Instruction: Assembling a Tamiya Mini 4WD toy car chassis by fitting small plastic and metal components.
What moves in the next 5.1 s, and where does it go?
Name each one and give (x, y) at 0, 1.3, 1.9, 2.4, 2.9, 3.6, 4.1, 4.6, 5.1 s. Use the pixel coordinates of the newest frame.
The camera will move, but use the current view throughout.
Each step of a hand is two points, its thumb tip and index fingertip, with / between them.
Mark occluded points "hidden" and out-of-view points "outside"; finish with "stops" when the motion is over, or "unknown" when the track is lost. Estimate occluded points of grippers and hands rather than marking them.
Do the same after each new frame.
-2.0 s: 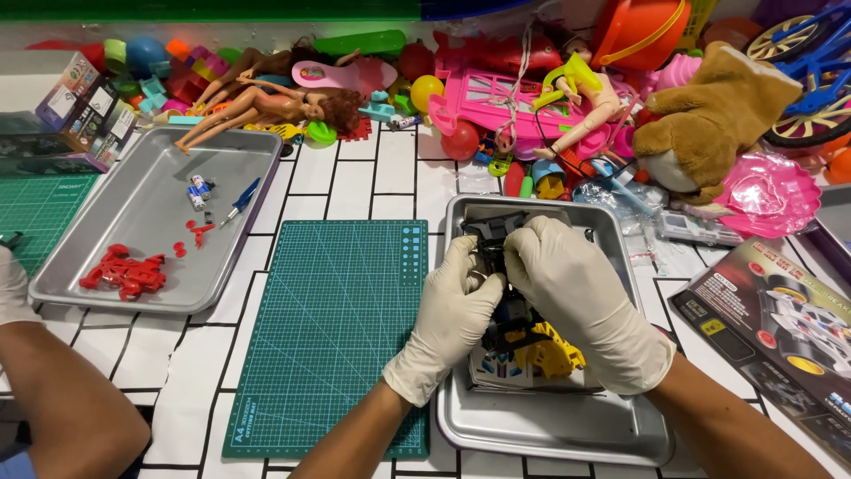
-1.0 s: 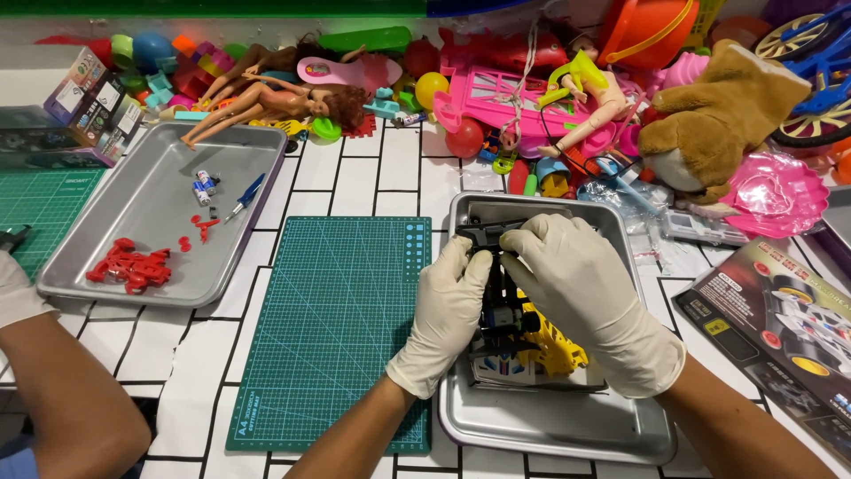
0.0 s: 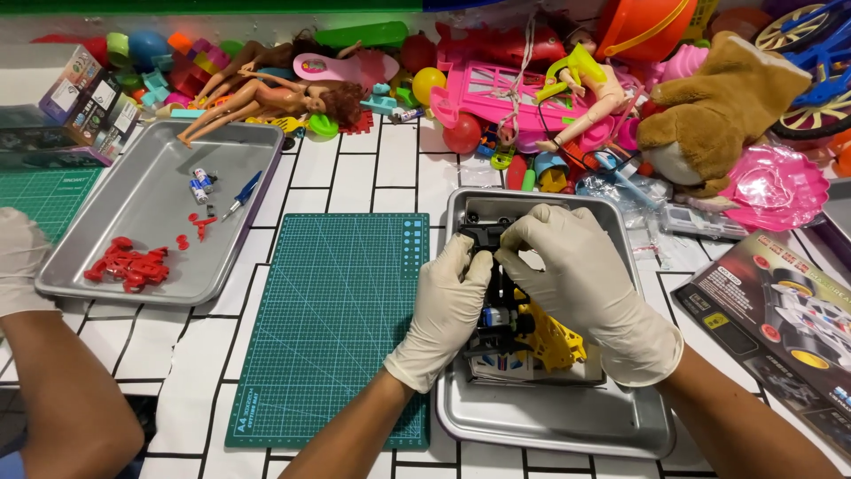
left hand: (479, 256)/(480, 236) (476, 253)/(479, 232) (474, 257)/(477, 242) (475, 258)/(481, 259) (477, 257)/(477, 248) (474, 254)/(474, 240) (469, 252)/(473, 233) (480, 247)/(482, 225) (472, 253)/(470, 232)
right hand: (506, 247)/(513, 246) (501, 248)/(492, 248) (502, 251)/(504, 253) (505, 249)/(509, 254) (505, 249)/(514, 255) (506, 251)/(509, 244) (508, 246)/(524, 184) (503, 246)/(503, 210) (501, 250)/(501, 214)

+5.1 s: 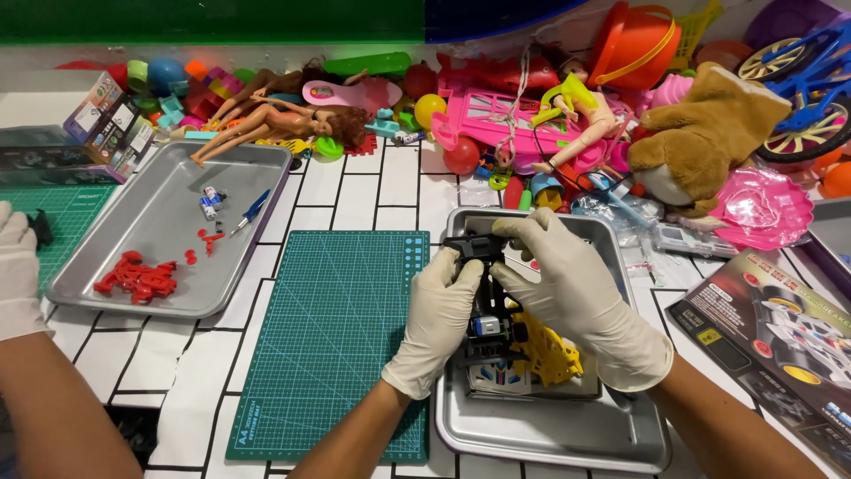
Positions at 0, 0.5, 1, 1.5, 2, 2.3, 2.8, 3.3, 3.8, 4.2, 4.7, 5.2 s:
black toy car chassis: (485, 298) (470, 287) (468, 292) (466, 286) (468, 280) (473, 281) (486, 290) stops
small black plastic cover piece: hidden (530, 290) (519, 285) (524, 253) (538, 237) (522, 247) (518, 247) (517, 240) (491, 245) (481, 246) stops
left hand: (470, 269)/(468, 249) (451, 262)/(446, 245) (452, 248)/(455, 253) (447, 244)/(457, 241) (445, 248)/(450, 236) (450, 250)/(453, 237) (469, 255)/(470, 243) (473, 264)/(471, 250) stops
right hand: (498, 266)/(497, 231) (531, 269)/(533, 258) (531, 291)/(528, 272) (531, 270)/(529, 252) (526, 253)/(526, 224) (523, 253)/(506, 229) (516, 259)/(520, 233) (522, 249)/(510, 219) (504, 254)/(498, 246) (501, 252)/(492, 248) stops

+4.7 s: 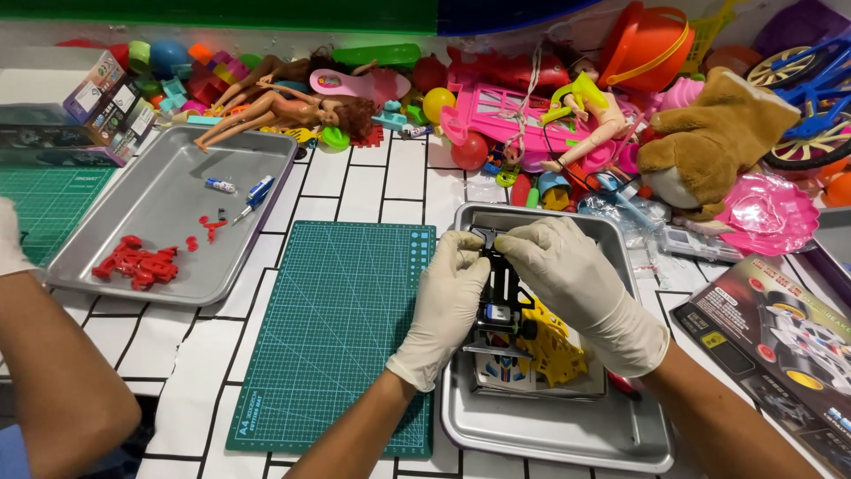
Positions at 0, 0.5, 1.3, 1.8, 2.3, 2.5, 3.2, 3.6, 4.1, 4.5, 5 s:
left hand: (482, 265)/(480, 247) (483, 265)/(481, 247) (478, 258)/(478, 243) (478, 258)/(474, 243) (477, 257)/(474, 244) (478, 255)/(475, 240) (478, 252)/(476, 242) (477, 254)/(475, 242) (479, 257)/(479, 244) (476, 257)/(476, 247) (468, 242)/(467, 243)
right hand: (512, 251)/(504, 247) (508, 252)/(499, 246) (518, 236)/(521, 227) (512, 243)/(511, 240) (516, 242)/(512, 232) (514, 242)/(508, 234) (509, 244)/(504, 235) (511, 251)/(506, 245) (506, 249)/(496, 237) (506, 253)/(498, 249) (507, 245)/(499, 236)

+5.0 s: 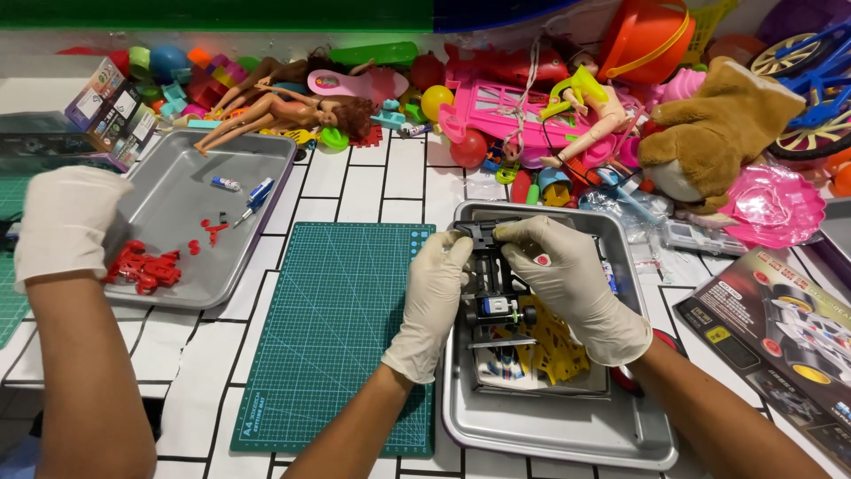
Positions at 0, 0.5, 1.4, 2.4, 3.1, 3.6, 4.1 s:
black toy car chassis: (489, 282) (490, 287) (488, 288) (488, 288) (481, 282) (472, 279) (466, 274)
left hand: (466, 240)/(466, 241) (464, 248)/(470, 249) (470, 249)/(477, 256) (482, 249)/(478, 254) (470, 248)/(463, 238) (455, 254)/(452, 243) (461, 237)/(454, 223)
right hand: (506, 242)/(497, 233) (501, 248)/(491, 239) (498, 249)/(484, 242) (516, 255)/(494, 236) (542, 235)/(535, 218) (532, 265)/(540, 257) (529, 272)/(529, 257)

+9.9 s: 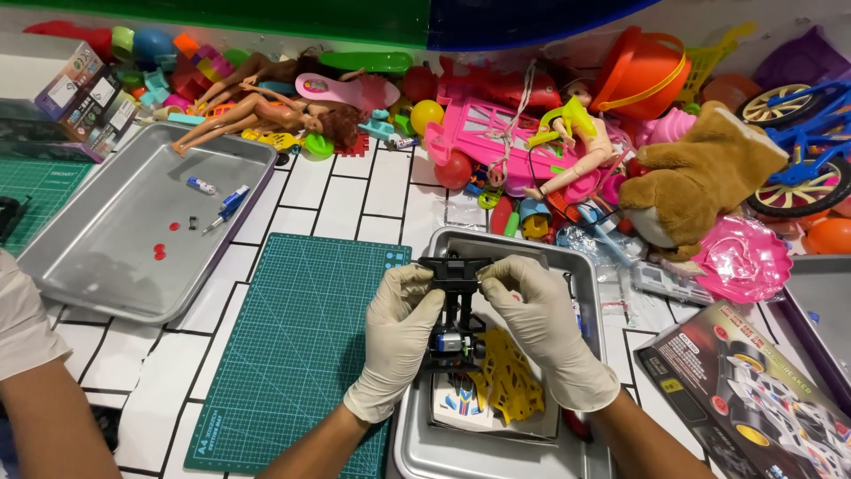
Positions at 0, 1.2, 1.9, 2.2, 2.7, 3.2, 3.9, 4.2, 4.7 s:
left hand: (443, 290)/(429, 274) (445, 291)/(431, 277) (443, 290)/(429, 274) (444, 289)/(430, 276) (447, 291)/(433, 278) (454, 301)/(440, 285) (444, 291)/(430, 276) (439, 288)/(425, 275) (429, 278)/(414, 268)
right hand: (486, 278)/(483, 281) (490, 279)/(490, 283) (488, 279)/(486, 281) (488, 278)/(485, 279) (495, 277)/(492, 276) (487, 280)/(489, 278) (485, 281)/(486, 276) (484, 277)/(478, 270) (532, 312)/(533, 301)

